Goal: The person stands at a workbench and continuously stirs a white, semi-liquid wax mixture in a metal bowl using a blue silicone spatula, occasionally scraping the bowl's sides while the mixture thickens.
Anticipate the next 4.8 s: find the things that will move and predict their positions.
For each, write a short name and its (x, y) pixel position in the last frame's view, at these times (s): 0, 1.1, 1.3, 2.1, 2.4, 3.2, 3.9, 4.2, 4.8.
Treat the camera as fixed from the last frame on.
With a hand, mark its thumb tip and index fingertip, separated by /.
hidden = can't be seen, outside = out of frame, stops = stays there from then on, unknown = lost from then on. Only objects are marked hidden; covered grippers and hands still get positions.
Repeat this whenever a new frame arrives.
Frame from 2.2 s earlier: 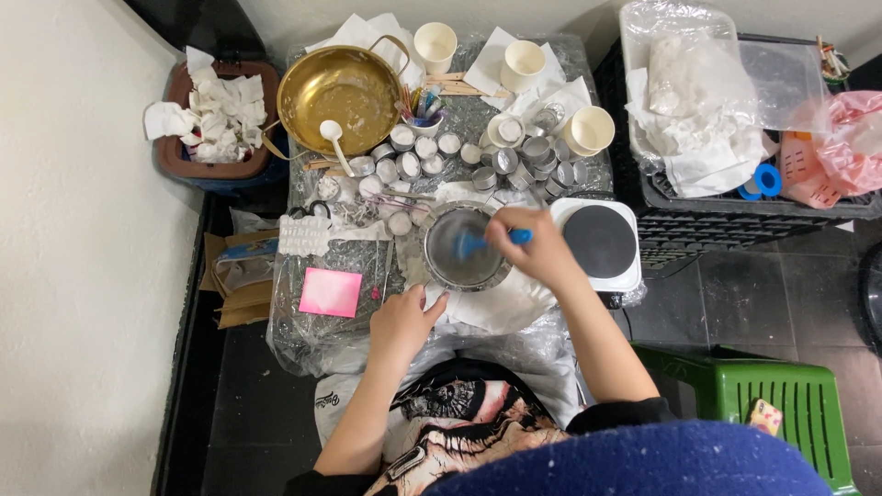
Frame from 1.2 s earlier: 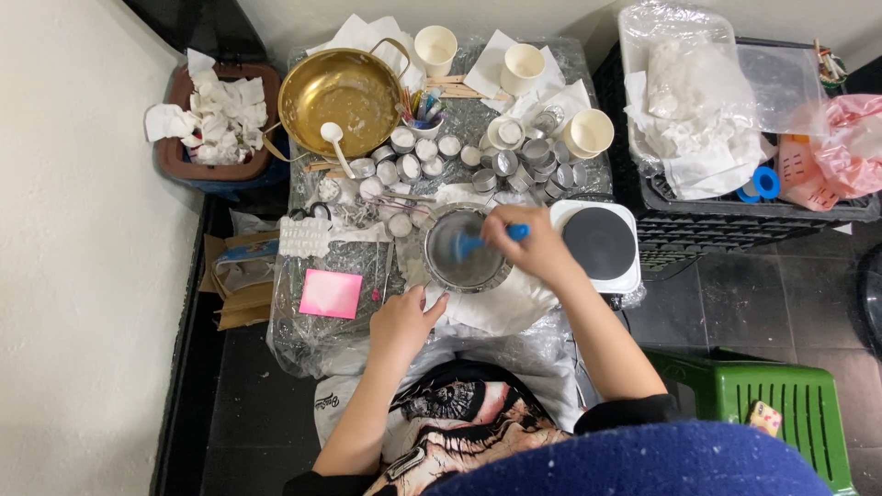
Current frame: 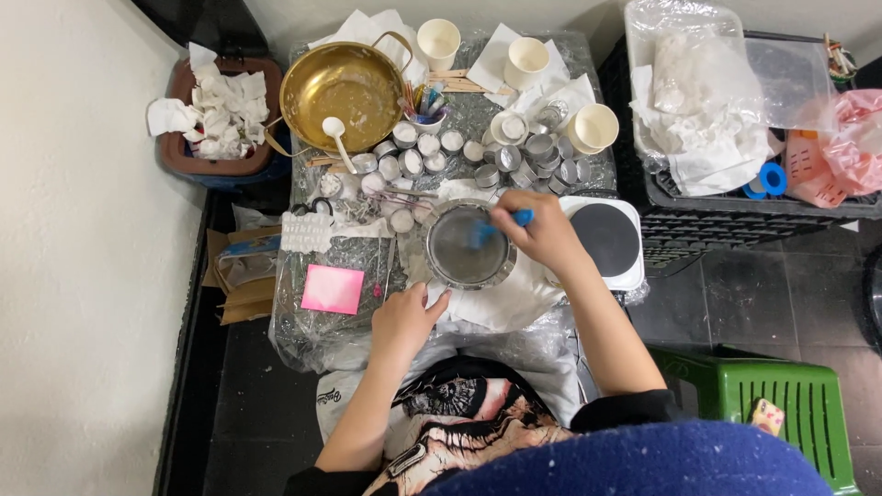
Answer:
blue silicone spatula: (495, 226) (486, 244) (483, 230) (486, 248) (497, 229) (495, 227) (500, 245) (509, 282) (498, 267)
right hand: (492, 211)/(502, 219) (484, 227)/(490, 237) (483, 216)/(486, 224) (482, 226)/(490, 239) (486, 211)/(491, 219) (497, 202)/(501, 219) (494, 267)/(507, 252) (501, 288)/(512, 287) (502, 279)/(503, 271)

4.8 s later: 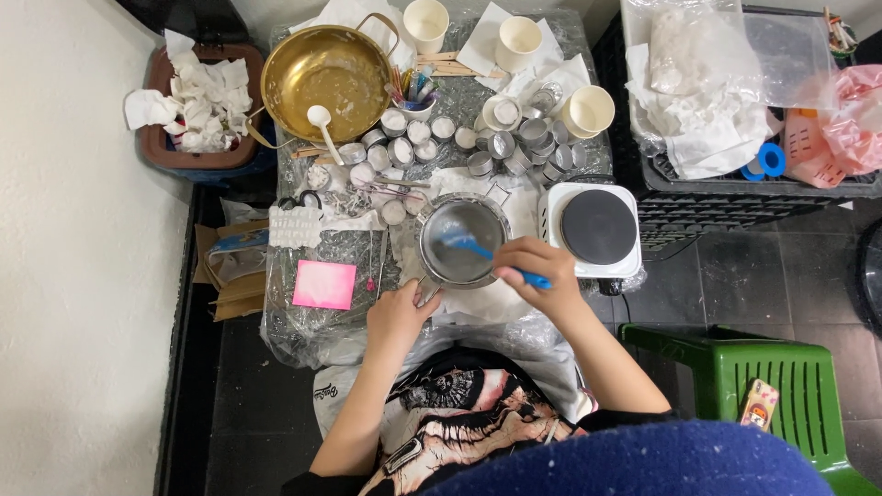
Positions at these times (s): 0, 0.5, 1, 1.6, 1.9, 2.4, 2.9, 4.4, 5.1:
blue silicone spatula: (492, 258) (491, 270) (480, 256) (484, 235) (489, 244) (484, 244) (492, 253) (487, 245) (487, 246)
right hand: (496, 269)/(498, 261) (493, 273)/(496, 274) (475, 263)/(481, 262) (491, 225)/(492, 231) (491, 228)/(493, 238) (478, 245)/(490, 242) (489, 247)/(498, 247) (485, 235)/(496, 238) (485, 229)/(493, 235)

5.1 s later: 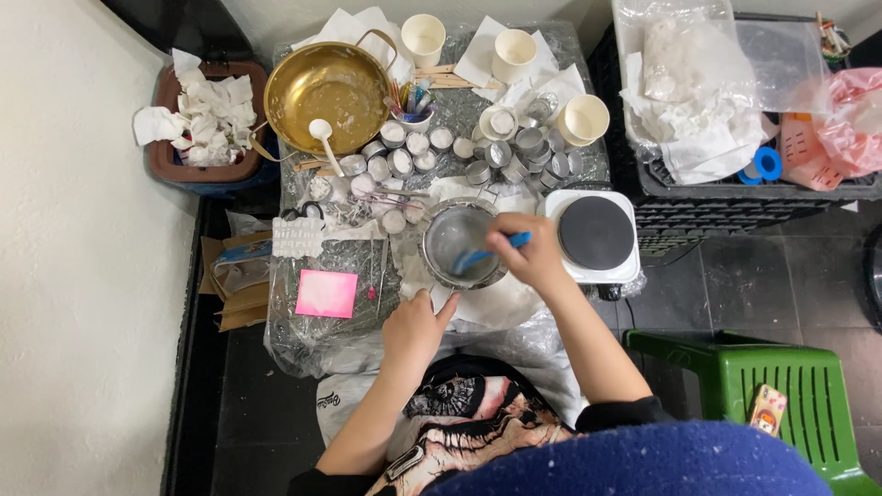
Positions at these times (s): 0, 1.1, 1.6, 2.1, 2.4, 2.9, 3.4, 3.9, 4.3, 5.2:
blue silicone spatula: (489, 252) (492, 241) (487, 245) (488, 241) (493, 232) (489, 228) (488, 225) (482, 225) (490, 234) (483, 243)
right hand: (487, 235)/(495, 242) (483, 219)/(489, 229) (482, 223)/(486, 230) (483, 219)/(485, 229) (488, 211)/(493, 212) (483, 212)/(492, 214) (484, 208)/(492, 213) (477, 215)/(485, 218) (483, 215)/(486, 216) (477, 229)/(484, 234)

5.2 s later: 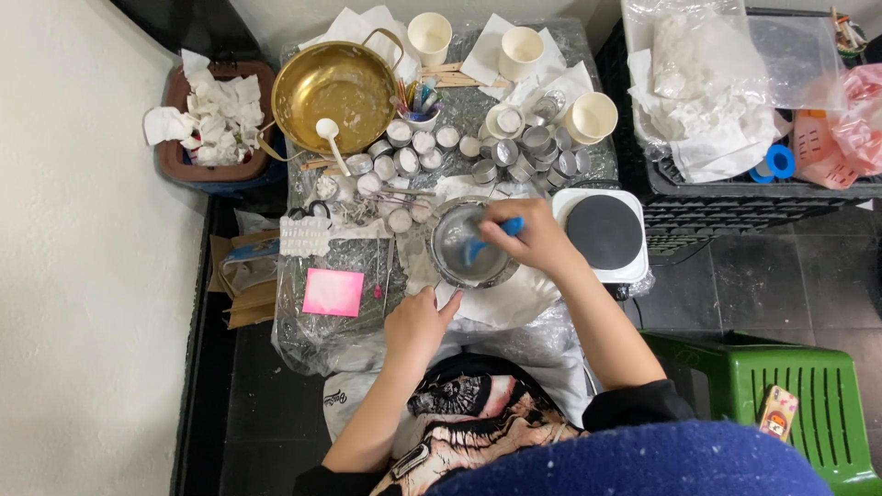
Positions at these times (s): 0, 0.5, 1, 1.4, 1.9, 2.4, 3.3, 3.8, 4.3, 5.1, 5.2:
blue silicone spatula: (488, 241) (497, 261) (518, 239) (496, 268) (517, 258) (523, 274) (535, 280) (533, 270) (510, 289) (536, 274) (537, 280)
right hand: (482, 227)/(489, 232) (492, 285)/(507, 275) (535, 218)/(524, 235) (506, 251)/(504, 274) (530, 248)/(526, 258) (551, 262)/(537, 275) (556, 294)/(548, 301) (579, 274)/(561, 282) (516, 343)/(526, 322) (582, 280)/(562, 286) (579, 308)/(561, 302)

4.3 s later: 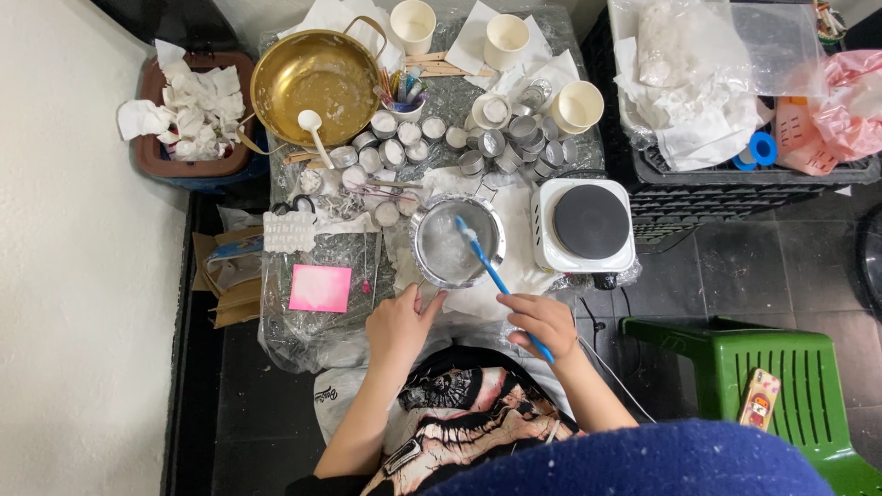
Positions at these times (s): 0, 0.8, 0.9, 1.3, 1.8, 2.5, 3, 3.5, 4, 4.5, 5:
blue silicone spatula: (498, 281) (523, 265) (524, 271) (505, 277) (509, 257) (501, 276) (508, 256) (499, 276) (491, 252) (483, 260) (511, 262)
right hand: (504, 336)/(514, 314) (569, 270)/(549, 276) (566, 298)/(548, 293) (514, 312)/(519, 301) (551, 254)/(533, 263) (513, 305)/(512, 300) (551, 251)/(531, 261) (514, 304)/(510, 298) (505, 253)/(501, 252) (495, 267)/(490, 267) (524, 243)/(516, 255)

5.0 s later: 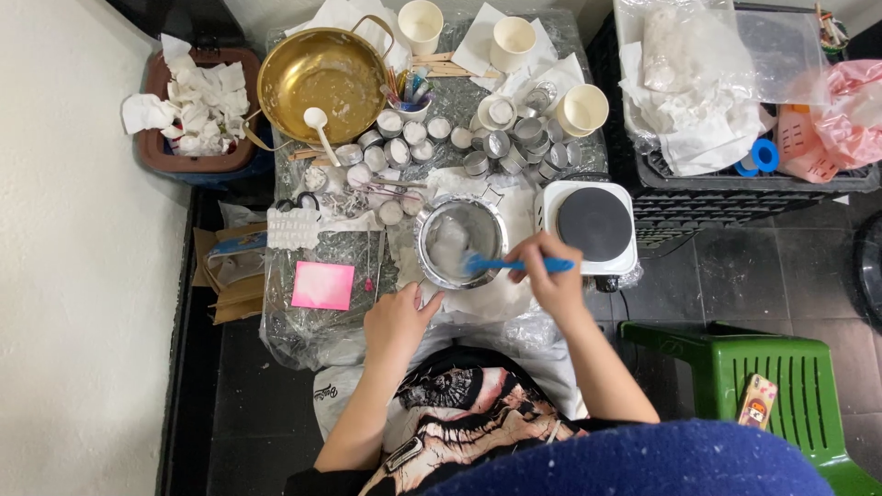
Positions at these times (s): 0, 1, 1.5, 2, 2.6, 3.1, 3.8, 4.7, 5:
blue silicone spatula: (513, 265) (506, 256) (490, 257) (485, 247) (484, 252) (479, 230) (484, 234) (490, 243) (489, 254)
left hand: (442, 298)/(414, 309) (446, 303)/(415, 311) (445, 305)/(421, 310) (445, 300)/(420, 309) (445, 298)/(419, 310) (444, 297)/(419, 307) (444, 296)/(418, 308) (490, 306)/(498, 301) (504, 295)/(517, 301)
right hand: (526, 246)/(518, 258) (513, 237)/(511, 254) (492, 243)/(498, 256) (481, 239)/(486, 243) (483, 239)/(487, 247) (480, 225)/(487, 227) (485, 212)/(495, 222) (492, 226)/(499, 230) (489, 237)/(492, 247)

